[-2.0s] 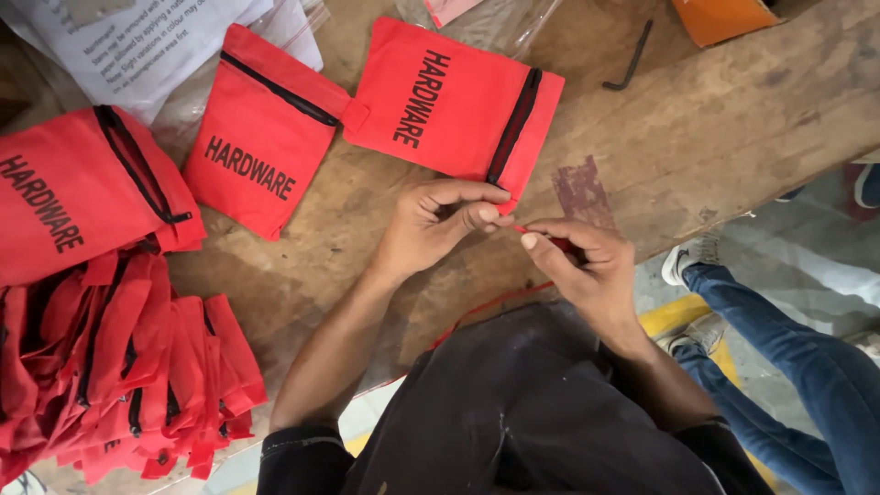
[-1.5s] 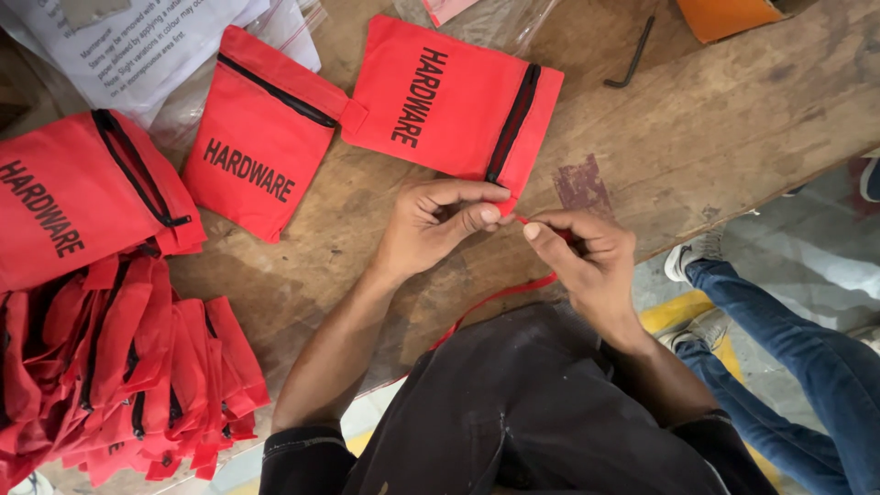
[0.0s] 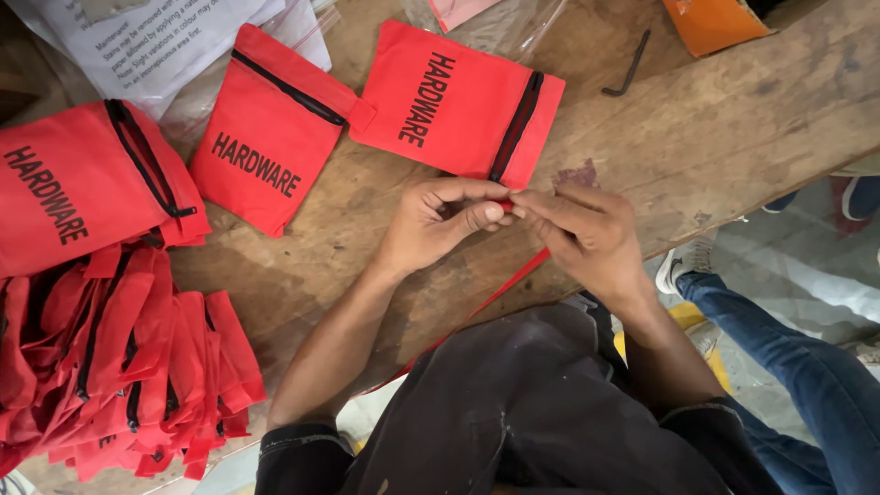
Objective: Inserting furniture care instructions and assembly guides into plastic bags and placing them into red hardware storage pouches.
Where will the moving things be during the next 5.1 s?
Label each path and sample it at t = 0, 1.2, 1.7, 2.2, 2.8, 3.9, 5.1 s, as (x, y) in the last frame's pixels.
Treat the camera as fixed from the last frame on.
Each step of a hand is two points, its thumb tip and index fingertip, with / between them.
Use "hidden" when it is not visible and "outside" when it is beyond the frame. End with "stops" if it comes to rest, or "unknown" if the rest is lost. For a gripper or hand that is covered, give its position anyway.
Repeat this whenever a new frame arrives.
thin red ribbon: (506, 287) (500, 290) (500, 285) (498, 281) (494, 281) stops
left hand: (491, 210)/(505, 190) (493, 207)/(506, 191) (491, 205)/(505, 190) (490, 203)/(505, 187) (490, 200)/(507, 185) (488, 193)/(506, 183) (488, 192)/(503, 182)
right hand: (525, 210)/(521, 191) (517, 220)/(518, 203) (540, 199)/(536, 189) (535, 217)/(513, 196) (519, 208)/(514, 198) (521, 211)/(516, 196) (508, 212)/(512, 201)

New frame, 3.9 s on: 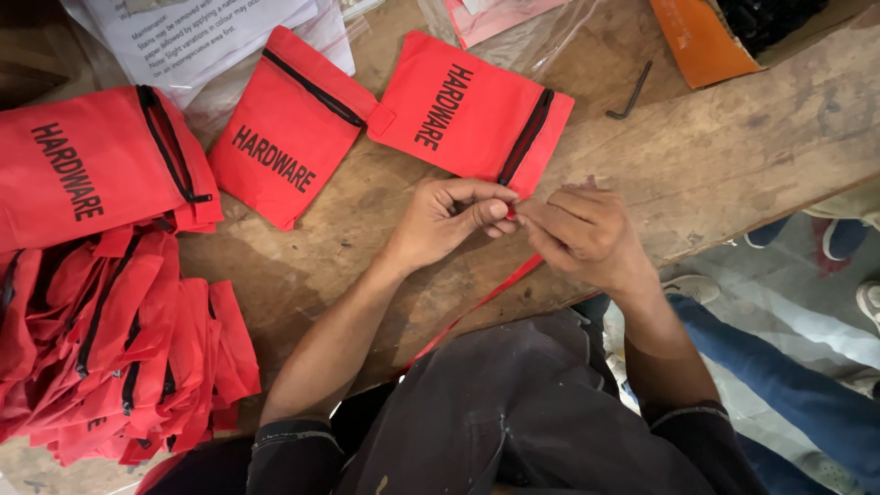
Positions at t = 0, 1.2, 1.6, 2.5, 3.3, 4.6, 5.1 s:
red HARDWARE zipper pouch: (470, 115) (470, 115) (462, 121) (466, 131) stops
thin red ribbon: (502, 287) (498, 283) (483, 294) (482, 295) (489, 292) (496, 303) (493, 304)
left hand: (498, 205)/(514, 197) (497, 204)/(510, 197) (493, 210)/(506, 200) (492, 221)/(503, 206) (492, 219)/(505, 206) (494, 224)/(507, 207) (496, 227)/(509, 209)
right hand: (529, 222)/(527, 207) (519, 222)/(525, 210) (515, 218)/(517, 206) (517, 218)/(519, 213) (559, 227)/(546, 205) (542, 229)/(541, 217) (531, 229)/(533, 217)

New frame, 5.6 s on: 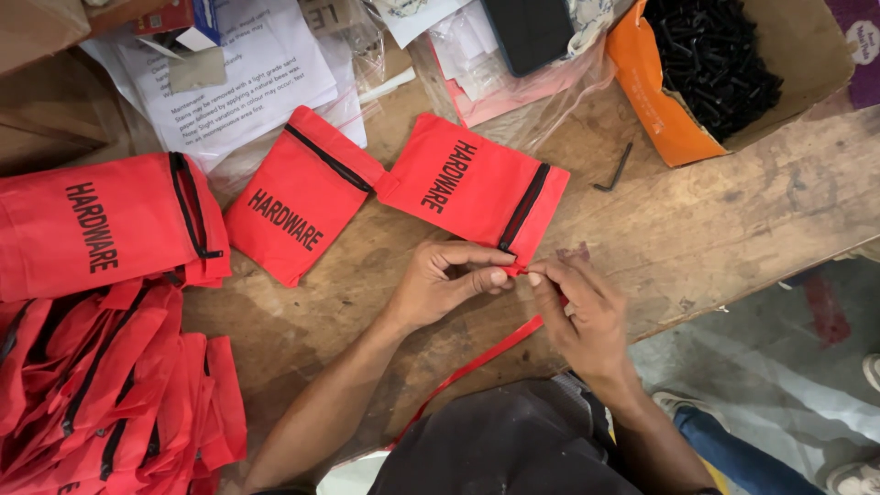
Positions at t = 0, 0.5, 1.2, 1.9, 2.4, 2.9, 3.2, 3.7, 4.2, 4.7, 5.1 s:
left hand: (498, 276)/(510, 258) (500, 276)/(511, 260) (501, 281)/(512, 263) (502, 285)/(509, 267) (506, 289)/(513, 265) (507, 290)/(511, 268) (497, 290)/(505, 266) (500, 296)/(511, 268) (502, 289)/(511, 269) (493, 284)/(508, 268) (497, 295)/(505, 274)
right hand: (534, 274)/(535, 263) (527, 279)/(529, 266) (538, 284)/(538, 249) (524, 288)/(543, 254) (523, 292)/(527, 279) (525, 291)/(530, 281) (523, 293)/(525, 284) (530, 295)/(527, 285) (529, 298)/(529, 284) stops

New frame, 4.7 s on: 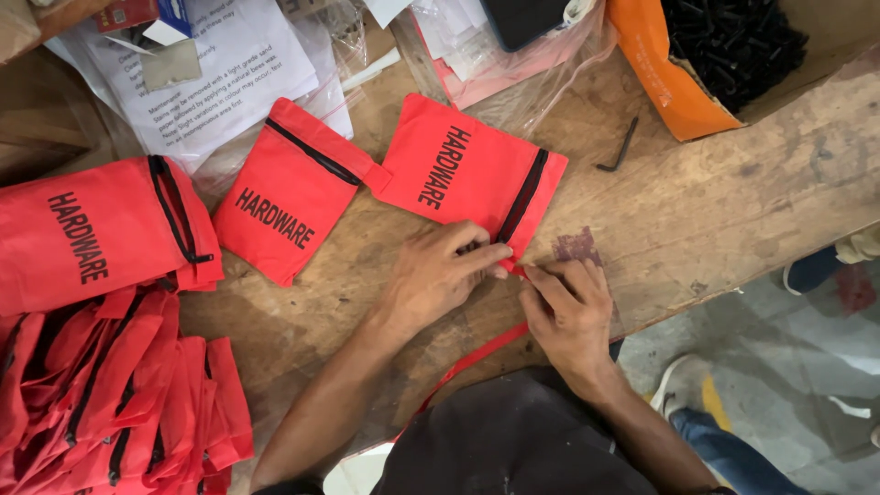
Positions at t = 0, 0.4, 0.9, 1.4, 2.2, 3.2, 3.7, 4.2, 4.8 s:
red HARDWARE zipper pouch: (470, 175) (470, 176) (467, 174) (463, 173) (449, 171) (431, 190) (439, 189) stops
thin red ribbon: (490, 348) (489, 348) (489, 351) (488, 345) (493, 333) (455, 327) stops
left hand: (490, 270)/(505, 254) (495, 282)/(502, 260) (487, 278)/(501, 262) (486, 265)/(492, 254) (485, 262)/(477, 231) (472, 281)/(485, 262) (480, 285)/(488, 263) (482, 279)/(489, 263) (481, 274)/(489, 261)
right hand: (530, 282)/(528, 264) (524, 286)/(524, 266) (517, 287)/(522, 254) (516, 277)/(521, 262) (538, 256)/(540, 245) (507, 247)/(499, 240) stops

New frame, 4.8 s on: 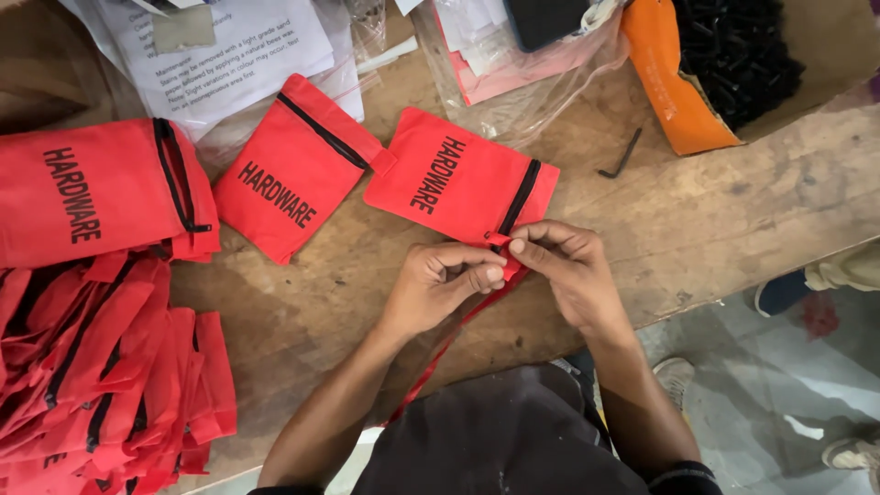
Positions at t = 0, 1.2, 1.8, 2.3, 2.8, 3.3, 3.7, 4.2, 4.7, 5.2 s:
thin red ribbon: (466, 318) (486, 335) (485, 334) (484, 333) (484, 333) (485, 332) (482, 331) (482, 332) stops
right hand: (524, 246)/(515, 237) (553, 287)/(545, 285) (546, 286)/(540, 278) (534, 292)/(534, 285) (536, 284)/(534, 277) (528, 285)/(531, 274) (522, 291)/(522, 273) (519, 288)/(523, 276) (519, 294)/(532, 283) (520, 290)/(537, 286)

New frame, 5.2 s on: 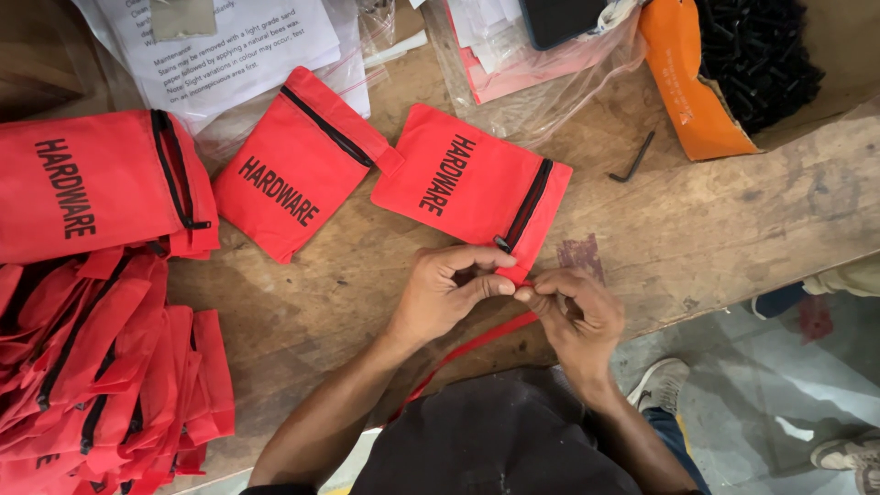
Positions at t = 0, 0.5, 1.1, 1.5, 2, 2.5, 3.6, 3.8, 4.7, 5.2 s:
red HARDWARE zipper pouch: (470, 182) (468, 186) (482, 183) (476, 181) (460, 173) (448, 184) (448, 208) (455, 216) (472, 226) (443, 198)
thin red ribbon: (488, 336) (482, 333) (483, 329) (481, 331) (505, 299) (492, 270) (471, 328) (461, 369) hidden hidden
left hand: (510, 285)/(509, 261) (511, 287)/(502, 262) (496, 270)/(472, 244) (473, 256)/(435, 252) (473, 272)/(451, 256) (477, 293)/(490, 278) (441, 323)/(438, 296) (446, 357)/(479, 335) (483, 316)/(478, 296) (450, 306)/(461, 302)
right hand: (524, 290)/(542, 286) (523, 289)/(522, 268) (528, 284)/(527, 267) (520, 280)/(522, 262) (502, 250)/(500, 247) (520, 238)/(518, 235) (495, 302)/(479, 296) (490, 338)/(478, 329) unknown

